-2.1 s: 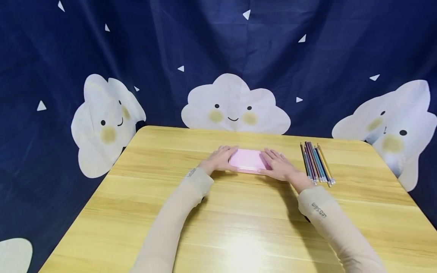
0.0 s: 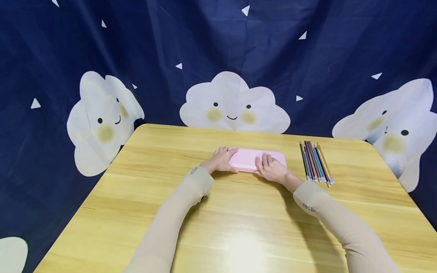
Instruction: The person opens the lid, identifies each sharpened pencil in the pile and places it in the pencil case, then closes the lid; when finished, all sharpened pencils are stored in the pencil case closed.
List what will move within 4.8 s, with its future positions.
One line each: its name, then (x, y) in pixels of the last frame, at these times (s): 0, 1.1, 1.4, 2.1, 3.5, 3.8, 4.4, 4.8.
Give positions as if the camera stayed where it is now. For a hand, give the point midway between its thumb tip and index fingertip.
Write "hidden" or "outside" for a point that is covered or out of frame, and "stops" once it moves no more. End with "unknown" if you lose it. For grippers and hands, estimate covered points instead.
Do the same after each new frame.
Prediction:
right hand: (256, 165) (255, 162) (256, 164) (271, 150) (279, 158) (278, 164) (279, 160) (280, 158)

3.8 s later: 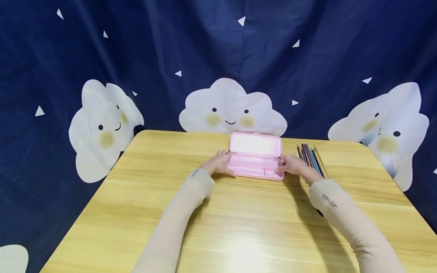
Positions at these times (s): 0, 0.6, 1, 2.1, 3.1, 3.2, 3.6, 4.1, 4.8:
yellow pencil: (321, 163) (321, 163) (321, 163) (321, 163) (322, 162) (322, 162) (322, 162) (305, 145) (272, 149)
right hand: (276, 166) (278, 162) (278, 160) (316, 161) unknown

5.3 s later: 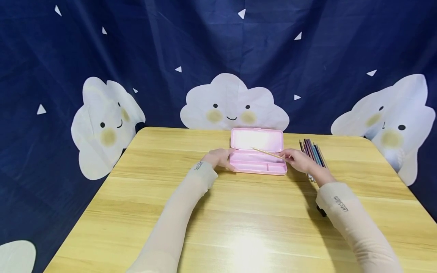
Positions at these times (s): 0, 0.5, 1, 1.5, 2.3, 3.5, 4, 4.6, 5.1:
yellow pencil: (270, 154) (263, 157) (254, 160) (253, 161) (253, 161) hidden hidden hidden hidden
right hand: (283, 158) (276, 159) (264, 161) (265, 162) (270, 157) (303, 160) (317, 163) (326, 167) (329, 167)

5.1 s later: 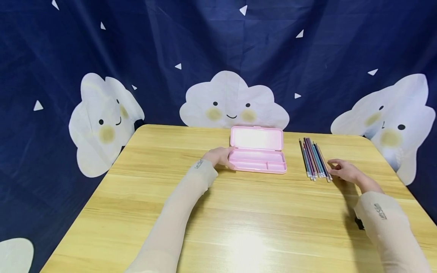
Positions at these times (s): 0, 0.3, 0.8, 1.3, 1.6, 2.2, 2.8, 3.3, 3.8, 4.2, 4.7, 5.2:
yellow pencil: (325, 160) (326, 161) (325, 159) (315, 152) (306, 152) (284, 151) (272, 153) (263, 154) (257, 157) stops
right hand: (329, 167) (329, 167) (330, 164) (320, 158) (312, 159) (296, 158) (282, 156) (273, 156) (266, 158) (264, 159) (264, 157) (274, 155)

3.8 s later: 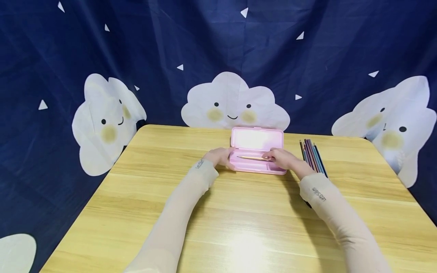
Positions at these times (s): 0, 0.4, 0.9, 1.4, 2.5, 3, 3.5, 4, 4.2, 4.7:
dark blue pencil: (322, 162) (322, 162) (322, 162) (322, 162) (322, 162) (322, 162) (324, 160) (325, 158) (320, 152) (304, 150)
right hand: (266, 159) (264, 159) (264, 157) (274, 156) (318, 161) (325, 166) unknown

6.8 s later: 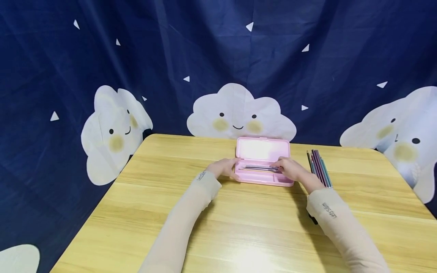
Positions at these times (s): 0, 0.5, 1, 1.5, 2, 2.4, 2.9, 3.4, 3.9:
right hand: (275, 168) (270, 170) (271, 170) (278, 166) (297, 167) (307, 170) (320, 172) (327, 174) (330, 175)

